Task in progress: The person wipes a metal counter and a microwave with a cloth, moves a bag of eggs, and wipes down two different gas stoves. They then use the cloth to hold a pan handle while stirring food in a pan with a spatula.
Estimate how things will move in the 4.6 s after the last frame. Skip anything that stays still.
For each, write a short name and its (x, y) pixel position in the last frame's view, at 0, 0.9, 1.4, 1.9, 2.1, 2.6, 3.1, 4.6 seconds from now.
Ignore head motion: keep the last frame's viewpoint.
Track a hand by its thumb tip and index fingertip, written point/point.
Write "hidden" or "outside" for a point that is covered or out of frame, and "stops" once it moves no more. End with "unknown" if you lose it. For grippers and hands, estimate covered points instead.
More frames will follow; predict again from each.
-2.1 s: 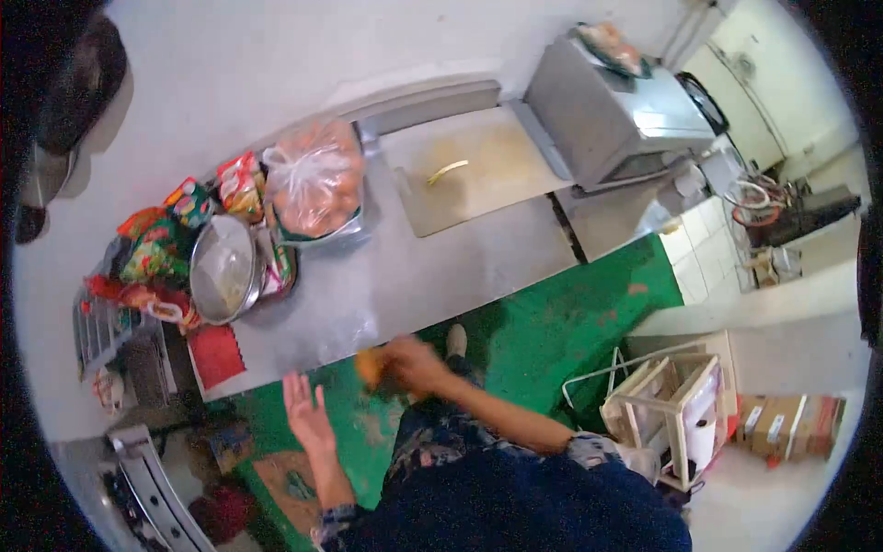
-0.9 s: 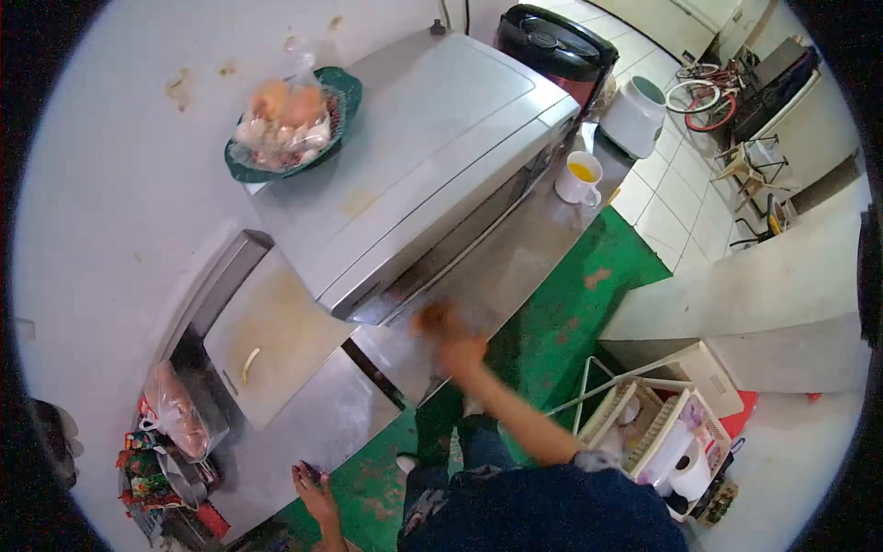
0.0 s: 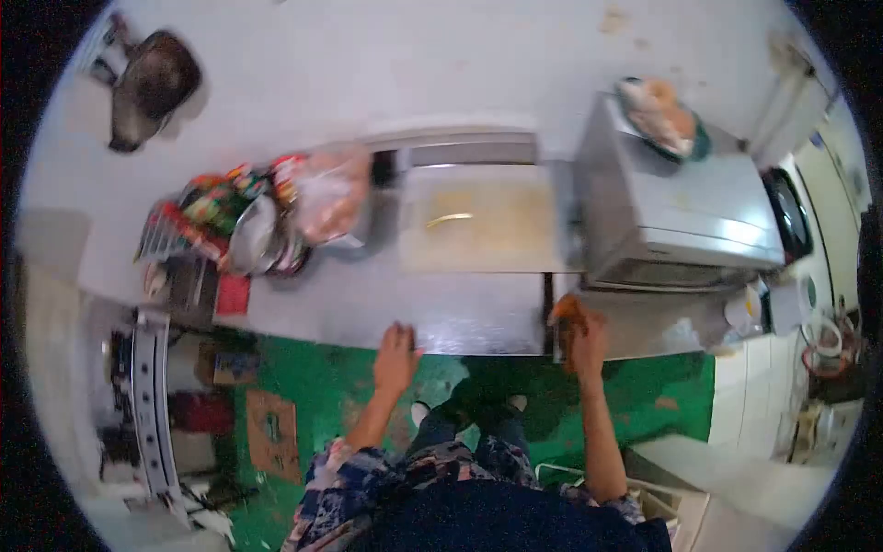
orange cleaning cloth: (566, 317) (354, 359) (745, 277) (723, 140) (710, 135) (747, 222) (677, 237) (668, 245)
left hand: (420, 348)/(408, 323) (310, 382)/(306, 369) (488, 283)/(486, 266) (668, 213)/(662, 181) (665, 212)/(658, 177) (661, 213)/(655, 177) (657, 209)/(653, 175) (631, 218)/(622, 183)
right hand: (570, 319)/(571, 305) (368, 357)/(366, 343) (752, 266)/(757, 255) (724, 147)/(720, 133) (712, 146)/(706, 130) (757, 232)/(749, 217) (702, 244)/(693, 226) (682, 256)/(673, 245)

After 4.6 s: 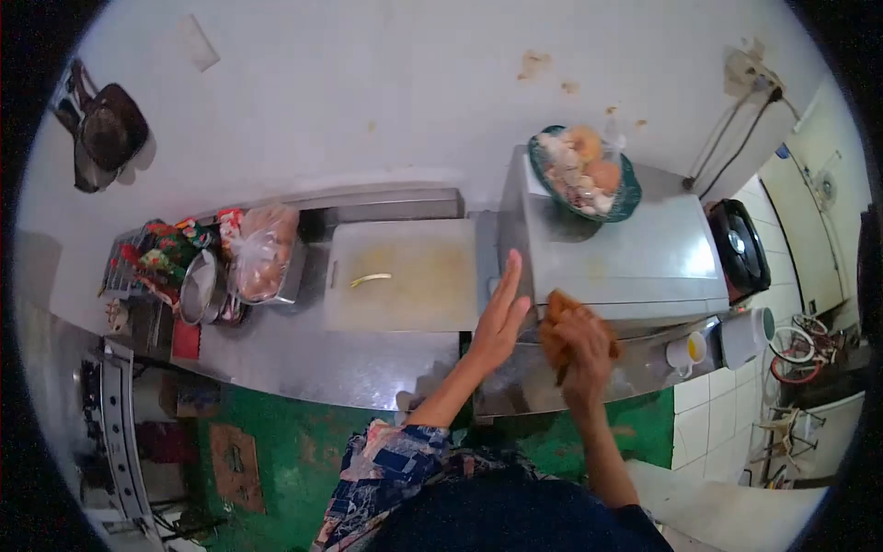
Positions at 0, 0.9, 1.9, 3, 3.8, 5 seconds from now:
orange cleaning cloth: (560, 326) (313, 283) (220, 358) (196, 416) (230, 446) (124, 383)
left hand: (520, 298)/(515, 259) (282, 378)/(263, 355) (207, 380)/(205, 372) (165, 408)/(157, 402) (167, 492)/(165, 491) (181, 479)/(185, 483)
right hand: (576, 337)/(567, 325) (305, 285)/(305, 281) (219, 374)/(210, 363) (189, 414)/(193, 411) (224, 443)/(227, 443) (124, 390)/(119, 386)

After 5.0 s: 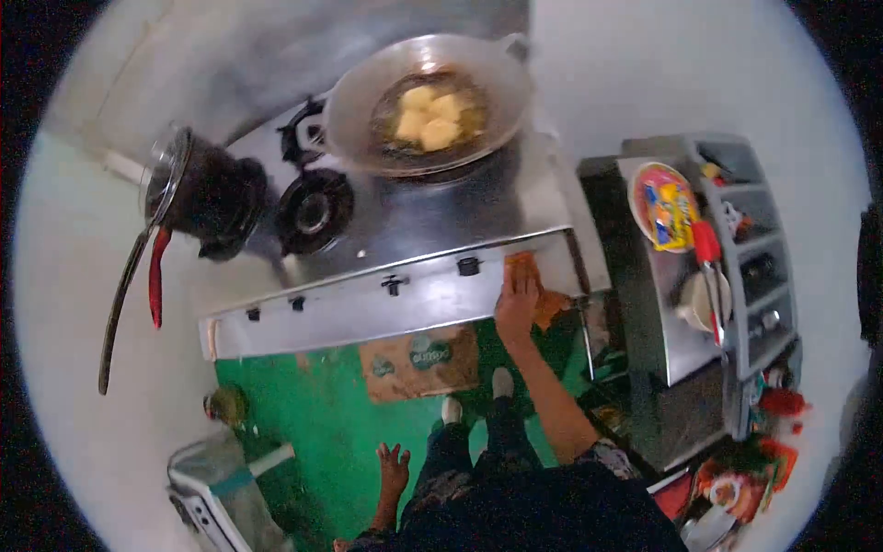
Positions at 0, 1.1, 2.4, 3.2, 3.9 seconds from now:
orange cleaning cloth: (530, 284) (364, 321) (352, 271) (326, 374) (347, 266)
left hand: (411, 453)/(401, 442) (316, 416)/(319, 409) (337, 327)/(353, 305) (314, 356)/(324, 340) (312, 374)/(313, 364)
right hand: (510, 280)/(511, 260) (371, 299)/(373, 281) (353, 264)/(349, 249) (312, 345)/(324, 336) (360, 277)/(340, 260)

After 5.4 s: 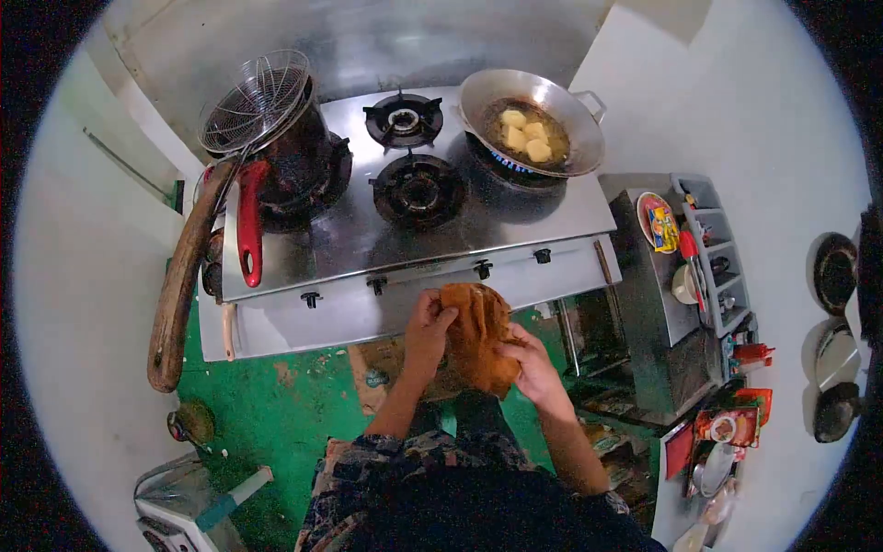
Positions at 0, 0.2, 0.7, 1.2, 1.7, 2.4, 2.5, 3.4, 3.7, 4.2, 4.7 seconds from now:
orange cleaning cloth: (479, 335) (482, 331) (466, 376) (465, 354) (516, 212) (476, 220) (465, 231) (405, 188) (388, 176) (383, 220) (452, 249)
left hand: (452, 303)/(451, 294) (457, 312)/(449, 302) (460, 340)/(464, 324) (453, 347)/(458, 331) (466, 359)/(466, 333) (422, 370)/(421, 352) (420, 373)/(419, 356) (335, 402)/(334, 388) (317, 402)/(317, 388) (334, 401)/(334, 385) (348, 402)/(349, 386)
right hand: (500, 336)/(491, 319) (504, 327)/(496, 308) (455, 330)/(466, 287) (519, 313)/(499, 303) (518, 211)/(521, 194) (485, 242)/(474, 221) (473, 261)/(461, 238) (356, 157)/(359, 155) (354, 183)/(359, 183) (355, 235)/(359, 227) (467, 269)/(456, 254)

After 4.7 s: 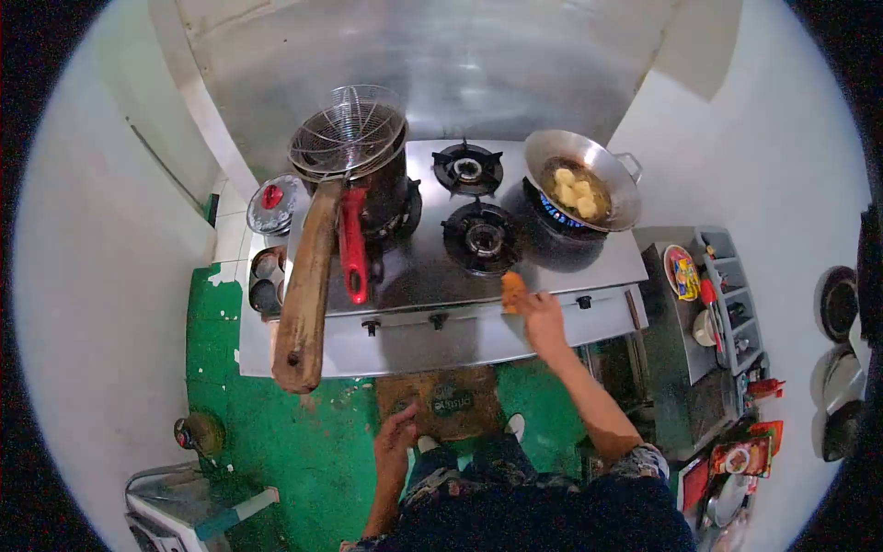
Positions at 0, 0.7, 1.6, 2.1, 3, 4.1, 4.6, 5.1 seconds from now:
orange cleaning cloth: (513, 291) (532, 230) (596, 267) (597, 272) (607, 260) (329, 284) (292, 240) (290, 267)
left hand: (414, 424)/(415, 409) (452, 424)/(449, 412) (462, 415)/(459, 402) (506, 402)/(504, 390) (578, 382)/(577, 373) (377, 460)/(373, 447) (355, 471)/(350, 458) (359, 461)/(357, 447)
right hand: (526, 309)/(517, 296) (540, 247)/(529, 227) (593, 273)/(592, 262) (599, 288)/(593, 272) (607, 274)/(602, 257) (330, 287)/(328, 270) (287, 255)/(282, 243) (411, 254)/(410, 246)

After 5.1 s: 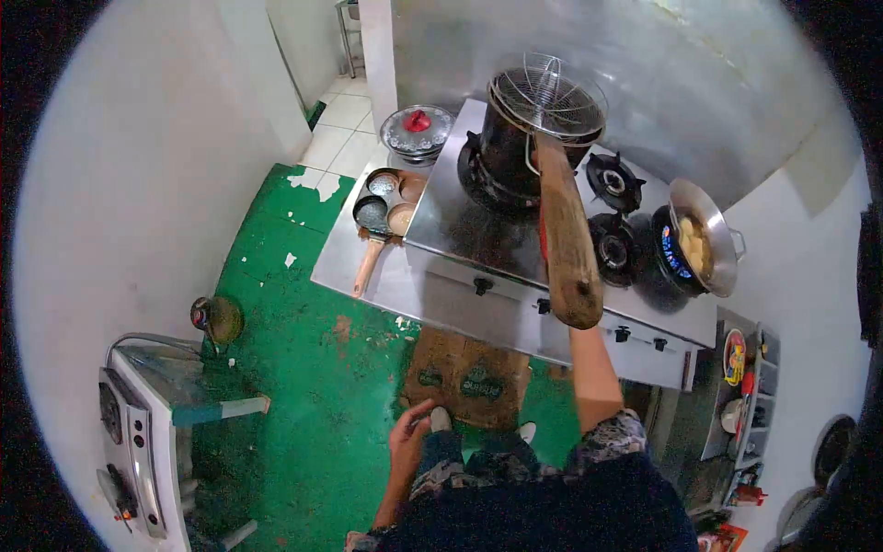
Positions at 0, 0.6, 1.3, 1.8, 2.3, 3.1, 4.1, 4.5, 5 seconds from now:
orange cleaning cloth: (434, 195) (424, 230) (693, 376) (630, 364) (642, 369) (567, 345) (492, 400) (561, 410) (628, 421)
left hand: (430, 415)/(429, 399) (423, 406)/(424, 392) (545, 406)/(544, 396) (604, 397)/(601, 389) (606, 394)/(601, 387) (398, 403)/(399, 394) (486, 392)/(498, 391) (562, 399)/(569, 392) (634, 411)/(636, 410)
right hand: (555, 235)/(555, 227) (430, 252)/(424, 232) (688, 373)/(687, 367) (632, 375)/(632, 363) (642, 379)/(642, 369) (548, 341)/(550, 326) (534, 431)/(537, 410) (672, 487)/(673, 482) (669, 538)/(666, 540)

